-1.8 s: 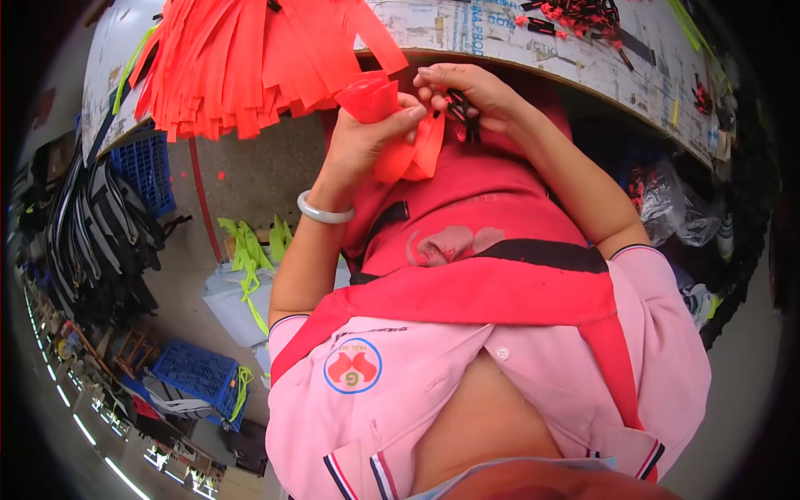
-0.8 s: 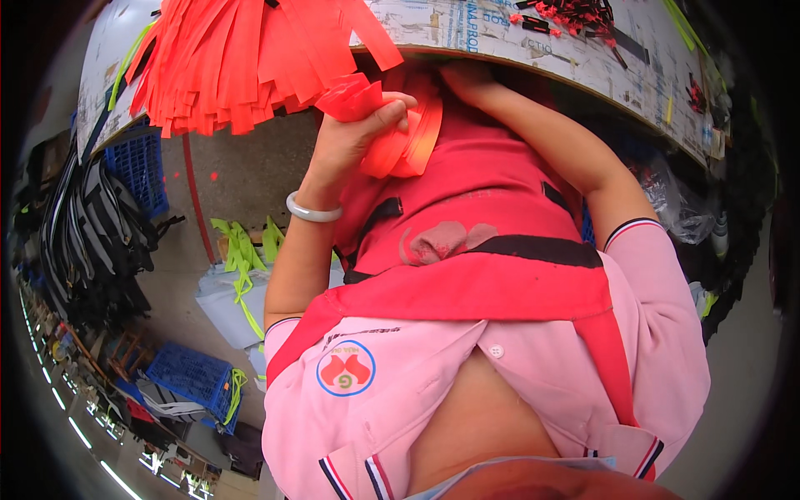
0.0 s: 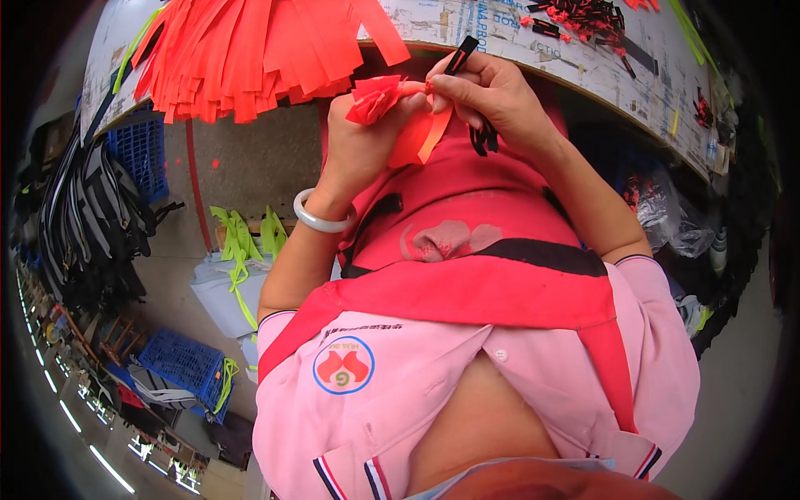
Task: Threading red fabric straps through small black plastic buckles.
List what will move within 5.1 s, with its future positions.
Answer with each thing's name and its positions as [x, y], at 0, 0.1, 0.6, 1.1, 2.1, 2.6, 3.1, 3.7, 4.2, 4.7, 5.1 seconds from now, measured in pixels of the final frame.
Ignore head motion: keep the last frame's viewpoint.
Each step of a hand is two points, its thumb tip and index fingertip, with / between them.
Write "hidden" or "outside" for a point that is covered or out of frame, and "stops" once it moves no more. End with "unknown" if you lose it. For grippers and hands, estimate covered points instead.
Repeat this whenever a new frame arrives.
bundle of red fabric straps: [379, 102] [376, 101] [378, 100] [379, 100] [335, 68] [339, 66] [360, 78] [370, 100] [374, 97] [379, 101] [344, 92]
bunch of black buckles: [484, 137] [482, 136] [464, 145] [456, 147] [468, 124] [469, 120] [457, 120] [464, 96] [456, 95] [457, 97] [447, 128]
black buckle with tab: [460, 56] [459, 55] [460, 64] [463, 74] [403, 102] [412, 103] [422, 93] [425, 113] [415, 121] [409, 129] [410, 114]
single red fabric strap: [434, 131] [432, 131] [428, 131] [429, 133] [419, 99] [416, 93] [415, 112] [407, 115] [402, 91] [404, 90] [413, 116]
left hand: [418, 101]/[422, 87] [417, 100]/[421, 86] [415, 93]/[419, 83] [419, 94]/[421, 80] [381, 68]/[394, 63] [386, 69]/[397, 66] [404, 84]/[404, 75] [404, 95]/[410, 81] [404, 101]/[409, 88] [402, 101]/[410, 89] [394, 96]/[395, 83]
right hand: [445, 77]/[431, 78] [441, 76]/[432, 78] [435, 74]/[425, 81] [433, 79]/[426, 88] [422, 66]/[418, 72] [420, 69]/[426, 76] [420, 65]/[418, 69] [411, 92]/[414, 77] [410, 93]/[414, 80] [408, 94]/[411, 82] [412, 99]/[415, 85]

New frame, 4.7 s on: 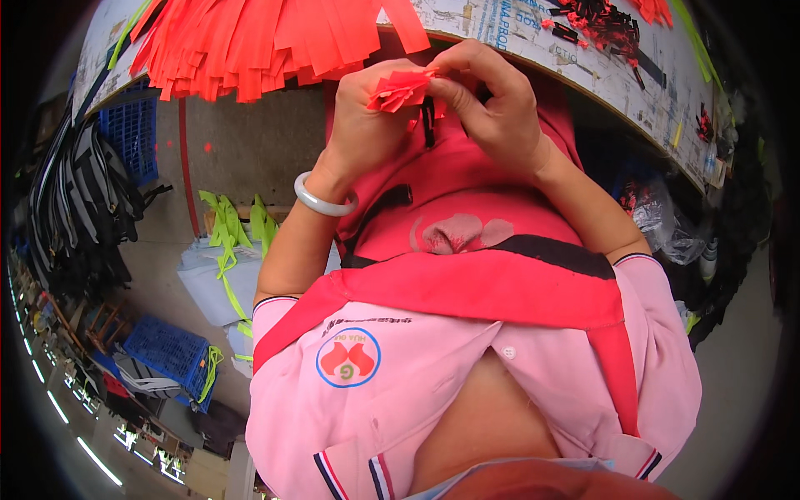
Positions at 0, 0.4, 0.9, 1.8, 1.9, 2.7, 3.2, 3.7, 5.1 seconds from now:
bundle of red fabric straps: [399, 91] [364, 78] [375, 68] [461, 78] [453, 76] [382, 99] [395, 101] [398, 88] [399, 87]
bunch of black buckles: [482, 95] [469, 125] [477, 133] [514, 113] [518, 111] [497, 92] hidden hidden [492, 134]
black buckle with tab: [429, 122] [432, 108] [437, 109] [474, 76] [473, 89] [434, 69] hidden hidden hidden
single red fabric strap: [428, 82] [435, 110] [441, 99] [493, 95] [490, 103] [435, 8] [362, 3] hidden hidden
left hand: [423, 93]/[433, 82] [417, 88]/[418, 75] [426, 71]/[427, 70] [476, 55]/[483, 54] [477, 58]/[476, 55] [361, 52]/[370, 49] [382, 64]/[385, 64] [412, 63]/[422, 51] [430, 82]/[429, 84]
right hand: [433, 87]/[438, 75] [437, 92]/[441, 79] [443, 81]/[441, 85] [480, 42]/[488, 46] [485, 52]/[486, 64] [437, 37]/[422, 39] [360, 17]/[359, 17] [432, 52]/[420, 45] [447, 83]/[448, 96]

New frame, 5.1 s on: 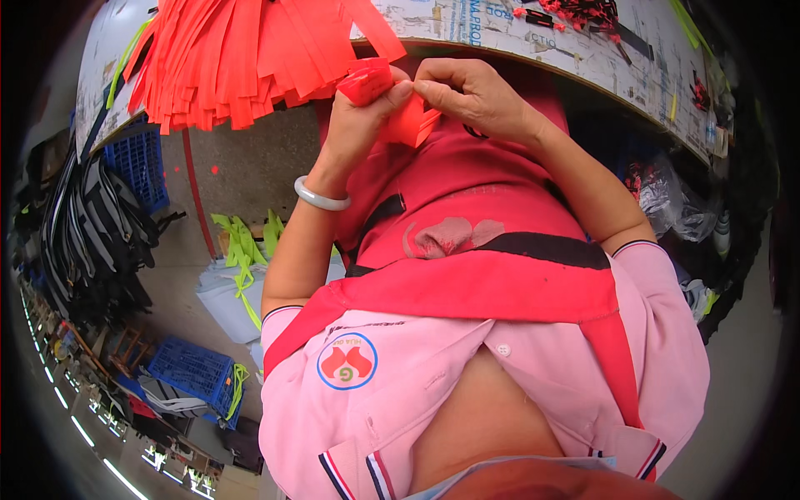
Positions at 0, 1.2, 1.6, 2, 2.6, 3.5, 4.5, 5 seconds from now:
bundle of red fabric straps: [378, 95] [403, 101] [417, 102] [408, 107] [369, 122] [382, 127] [379, 125] [383, 119]
bunch of black buckles: [475, 129] [469, 103] [455, 100] [454, 98] [458, 142] [481, 86] [477, 121] [469, 128]
black buckle with tab: hidden hidden hidden hidden [385, 80] [410, 99] [407, 92] [410, 86]
left hand: [407, 86]/[407, 88] [432, 108]/[433, 97] [447, 110]/[445, 108] [438, 117]/[442, 118] [383, 108]/[395, 101] [413, 136]/[418, 131] [413, 129]/[418, 122] [415, 124]/[423, 117]
right hand: [422, 85]/[426, 98] [440, 32]/[439, 49] [431, 37]/[412, 46] [430, 53]/[426, 70] [436, 125]/[443, 139] [453, 41]/[456, 61] [449, 71]/[460, 101] [438, 120]/[458, 141]

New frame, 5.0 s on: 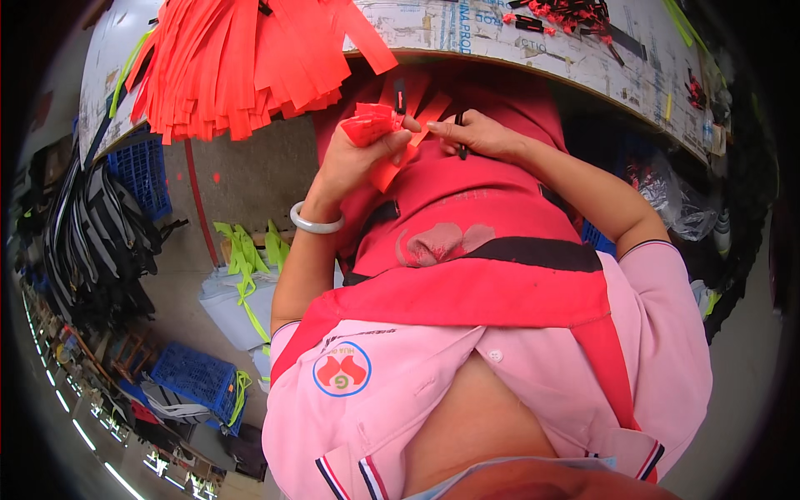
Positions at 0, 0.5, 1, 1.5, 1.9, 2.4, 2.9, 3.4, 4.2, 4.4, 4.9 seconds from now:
bundle of red fabric straps: [375, 129] [374, 120] [386, 127] [340, 135] [211, 243] [234, 231] [257, 200] [355, 116] [340, 74] [354, 85] [365, 91]
bunch of black buckles: [461, 135] hidden hidden hidden hidden hidden hidden [484, 130] [467, 61] [466, 55] [454, 57]
black buckle with tab: [400, 96] [393, 88] [396, 85] [352, 69] [118, 197] [169, 158] [258, 114] [375, 62] [446, 25] [447, 30] [437, 39]
single red fabric strap: hidden hidden hidden hidden hidden hidden hidden hidden [375, 113] [390, 122] [388, 136]
left hand: [406, 133]/[414, 126] [402, 126]/[407, 118] [404, 126]/[410, 116] [364, 130]/[373, 112] [160, 281]/[166, 212] [210, 247]/[222, 195] [287, 192]/[293, 155] [393, 112]/[396, 107] [377, 58]/[377, 48] [398, 77]/[400, 68] [398, 82]/[401, 77]
right hand: [430, 128]/[451, 149] [536, 93]/[539, 90] [577, 95]/[571, 116] [417, 85]/[409, 86] [371, 97]/[360, 80] [353, 93]/[359, 94] [343, 101]/[335, 94] [396, 104]/[371, 81] [423, 49]/[408, 56] [426, 57]/[415, 58] [418, 63]/[408, 67]

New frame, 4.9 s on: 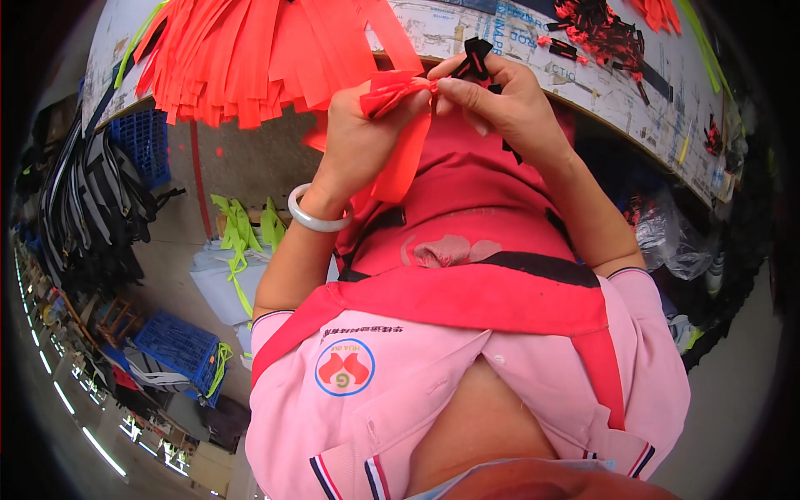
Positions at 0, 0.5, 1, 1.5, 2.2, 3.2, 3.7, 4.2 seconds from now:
bundle of red fabric straps: [388, 100] [379, 98] [388, 97] [360, 91] [329, 89] [350, 99] [341, 90] [343, 96]
bunch of black buckles: [488, 82] [478, 81] [473, 83] [464, 121] [489, 72] [456, 101] [466, 104] [463, 105]
black buckle with tab: [472, 60] [454, 57] [451, 59] [444, 70] [432, 90] [390, 129] [377, 125] [376, 130]
single red fabric strap: [405, 152] [403, 155] [402, 157] [391, 149] [413, 123] [421, 132] stops
left hand: [423, 96]/[426, 90] [423, 96]/[426, 80] [426, 100]/[429, 84] [402, 84]/[406, 73] [384, 82]/[386, 70] [394, 97]/[402, 87] [384, 90]/[399, 84] [386, 98]/[401, 96]
right hand: [449, 83]/[436, 83] [436, 78]/[428, 83] [434, 84]/[426, 82] [452, 118]/[443, 91] [437, 73]/[436, 62] [422, 104]/[411, 86] [425, 102]/[420, 105] [422, 114]/[424, 111]

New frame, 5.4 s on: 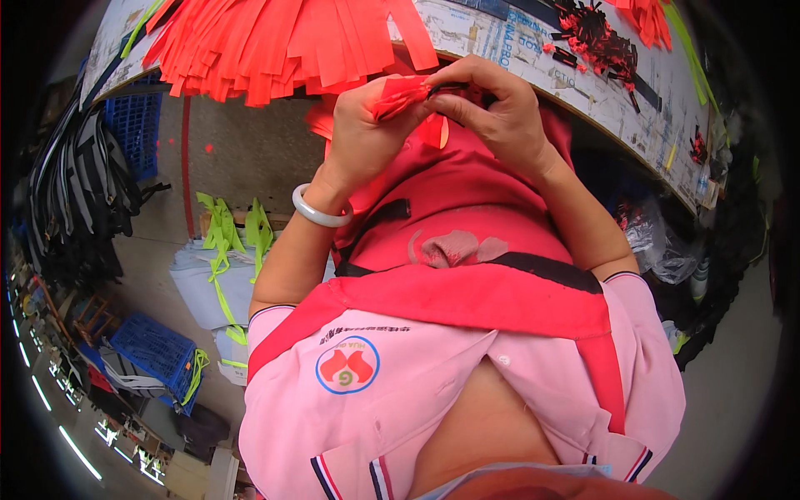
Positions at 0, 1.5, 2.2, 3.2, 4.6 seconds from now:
bundle of red fabric straps: [398, 97] [404, 103] [410, 106] [406, 82] [380, 91]
bunch of black buckles: [475, 95] [481, 113] [484, 111] [490, 107] [455, 113]
black buckle with tab: hidden [442, 130] [443, 139] [435, 135] [415, 143]
single red fabric strap: [434, 130] [441, 105] [445, 103] [437, 134] [423, 140]
left hand: [428, 107]/[428, 95] [439, 110]/[440, 100] [439, 113]/[448, 102] [444, 97]/[446, 96] [421, 94]/[420, 101]
right hand: [438, 99]/[435, 86] [441, 115]/[441, 96] [446, 113]/[444, 100] [451, 115]/[456, 104] [426, 117]/[429, 111]

